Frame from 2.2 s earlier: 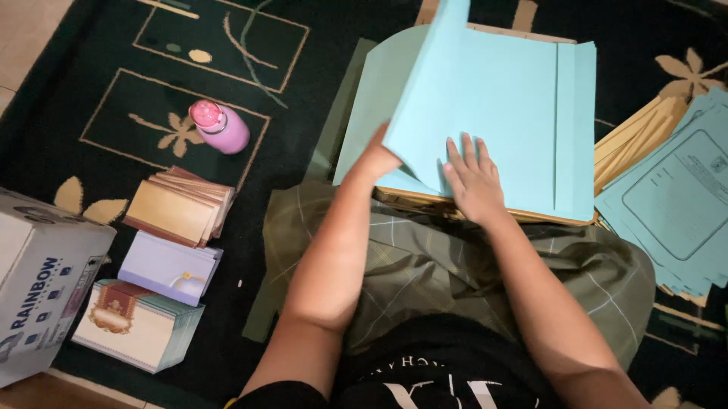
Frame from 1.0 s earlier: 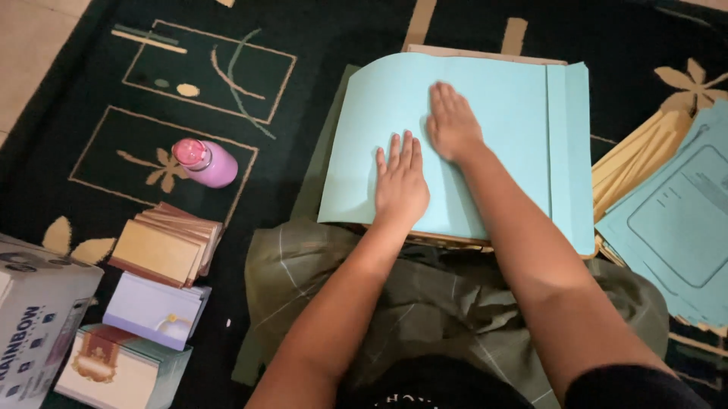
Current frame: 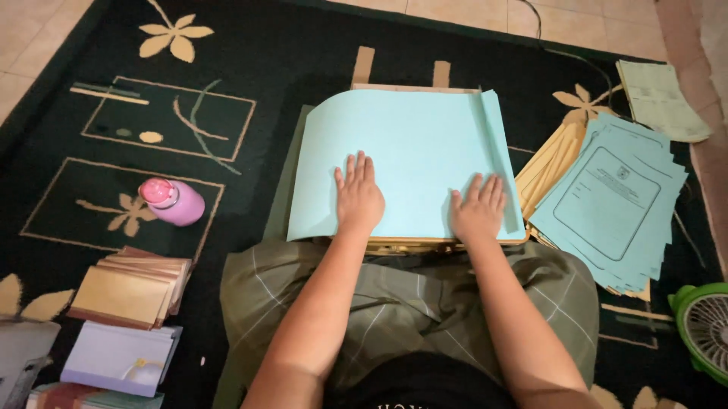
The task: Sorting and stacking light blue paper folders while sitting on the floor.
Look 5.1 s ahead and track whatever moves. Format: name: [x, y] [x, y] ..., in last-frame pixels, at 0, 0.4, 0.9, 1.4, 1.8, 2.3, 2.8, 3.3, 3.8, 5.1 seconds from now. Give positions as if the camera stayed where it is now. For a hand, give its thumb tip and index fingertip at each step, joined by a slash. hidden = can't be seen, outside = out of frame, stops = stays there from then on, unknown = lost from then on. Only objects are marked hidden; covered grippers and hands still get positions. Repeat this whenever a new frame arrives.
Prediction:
light blue paper folder: [404, 165] [403, 163] [401, 162] [397, 164] [397, 163] [395, 161] [404, 178] [406, 174] [411, 174] [417, 176]
left hand: [368, 187]/[367, 160] [391, 183]/[385, 162] [391, 180]/[384, 158] [389, 179]/[383, 157] [387, 180]/[379, 155] [383, 184]/[376, 161] [302, 162]/[284, 153] [299, 170]/[293, 186] [301, 167]/[297, 167] [377, 182]/[368, 157]
right hand: [454, 192]/[479, 177] [469, 178]/[490, 162] [488, 170]/[501, 153] [464, 121]/[478, 102] [475, 130]/[483, 109] [480, 202]/[499, 182] [486, 188]/[509, 182] [501, 180]/[510, 175] [514, 190]/[521, 178] [386, 119]/[392, 98]

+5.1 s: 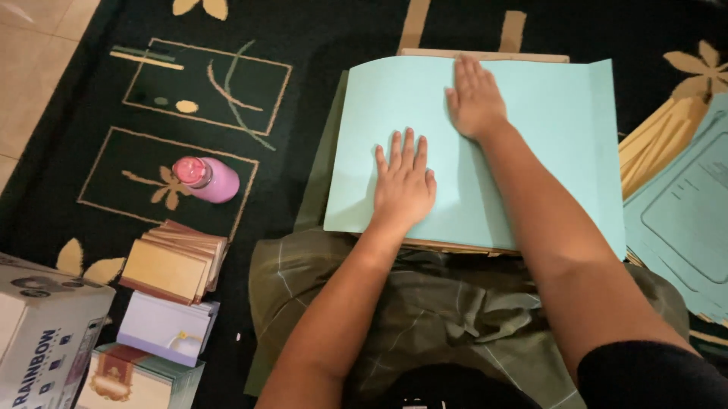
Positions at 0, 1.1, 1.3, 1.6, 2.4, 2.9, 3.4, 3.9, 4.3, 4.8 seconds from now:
light blue paper folder: [475, 153] [396, 130] stops
light blue paper folder: [690, 199] [690, 199] [690, 199] [710, 206] outside [599, 103] [518, 133] [520, 146] [518, 149] [516, 150]
left hand: [429, 173]/[422, 140] [471, 192]/[465, 155] [488, 201]/[498, 171] [626, 226]/[629, 217] outside [470, 189]/[471, 179] [430, 190]/[443, 169] [441, 212]/[443, 175] stops
right hand: [447, 90]/[458, 62] [667, 254]/[663, 239] [675, 271]/[684, 261] [681, 282]/[712, 279] outside [664, 228]/[692, 198] [578, 215]/[590, 190] [581, 228]/[597, 204] [577, 225]/[592, 203] [578, 226]/[590, 203]

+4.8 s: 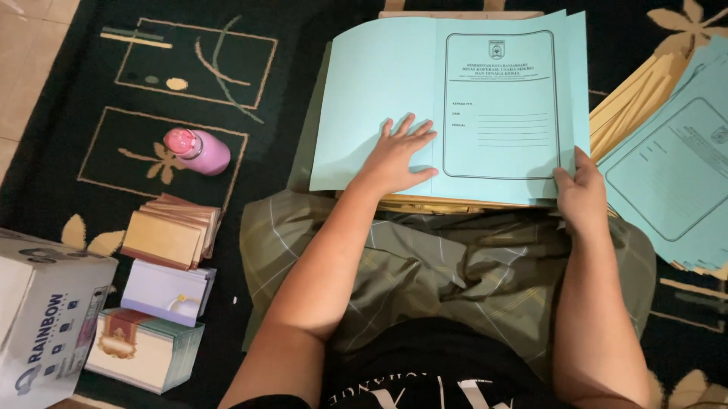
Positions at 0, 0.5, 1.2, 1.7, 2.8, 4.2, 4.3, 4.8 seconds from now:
light blue paper folder: [503, 108] [500, 106] [495, 105] [442, 102] [447, 106] [434, 107] stops
left hand: [432, 172]/[433, 135] [434, 175]/[432, 135] [423, 164]/[434, 133] [454, 193]/[466, 158] [441, 147]/[446, 119] [437, 146]/[442, 120] [437, 144]/[437, 116] [441, 139]/[441, 111]
right hand: [561, 173]/[572, 150] [556, 164]/[571, 151] [458, 152]/[449, 144] [434, 182]/[430, 156] [534, 143]/[565, 120] [519, 90]/[548, 64] [522, 62]/[548, 37] [548, 76]/[567, 65]

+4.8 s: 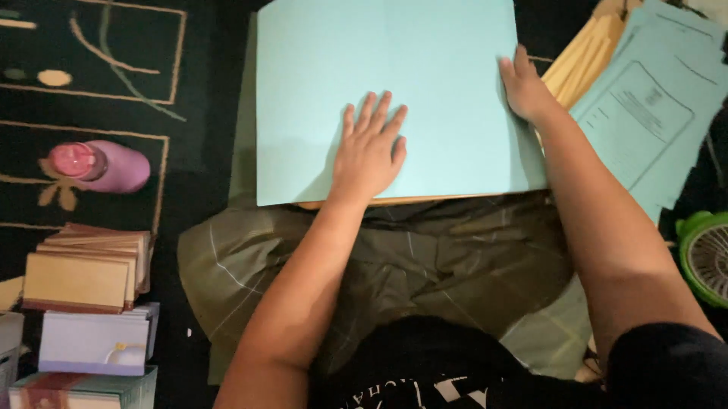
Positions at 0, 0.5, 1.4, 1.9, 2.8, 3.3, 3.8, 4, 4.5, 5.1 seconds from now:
light blue paper folder: [392, 97] [398, 88] [393, 96] [397, 95] [391, 110] [397, 85] [354, 108] stops
light blue paper folder: [632, 131] [632, 131] [632, 131] [632, 131] [632, 131] [632, 131] [632, 131] [632, 131] [610, 153] [629, 163]
left hand: [403, 139]/[401, 108] [401, 139]/[404, 107] [397, 142]/[394, 112] [398, 146]/[387, 109] [397, 30]/outside [408, 142]/[403, 107] [408, 174]/[402, 142] [482, 173]/[482, 155] [528, 179]/[522, 166] [580, 178]/[565, 164]
right hand: [505, 63]/[521, 49] [543, 104]/[547, 100] [464, 72]/[482, 38] [475, 108]/[504, 79] [473, 142]/[502, 110] [465, 139]/[493, 108] [477, 160]/[498, 127] [573, 164]/[548, 153] [627, 213]/[615, 217] [642, 214]/[640, 223]

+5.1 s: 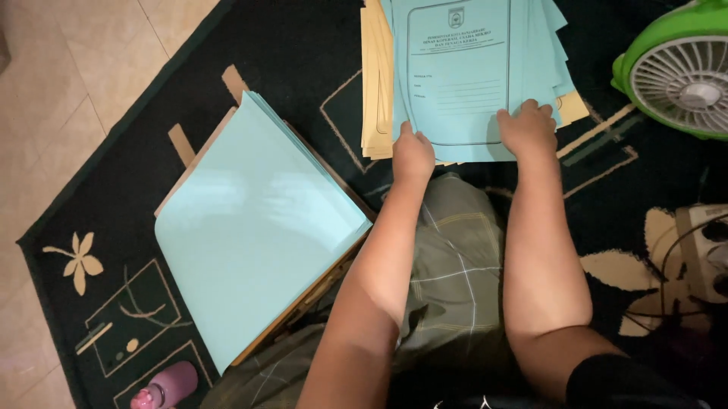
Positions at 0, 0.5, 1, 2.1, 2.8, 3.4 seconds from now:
light blue paper folder: [460, 74] [387, 72] [252, 161] [261, 182] stops
left hand: [417, 132]/[405, 125] [339, 181]/[336, 158] [202, 308]/[201, 289] [249, 291]/[226, 264] stops
right hand: [504, 110]/[528, 108] [449, 114]/[473, 91] [322, 213]/[314, 176] [325, 211]/[315, 178] [319, 216]/[312, 181] [319, 213]/[311, 179]

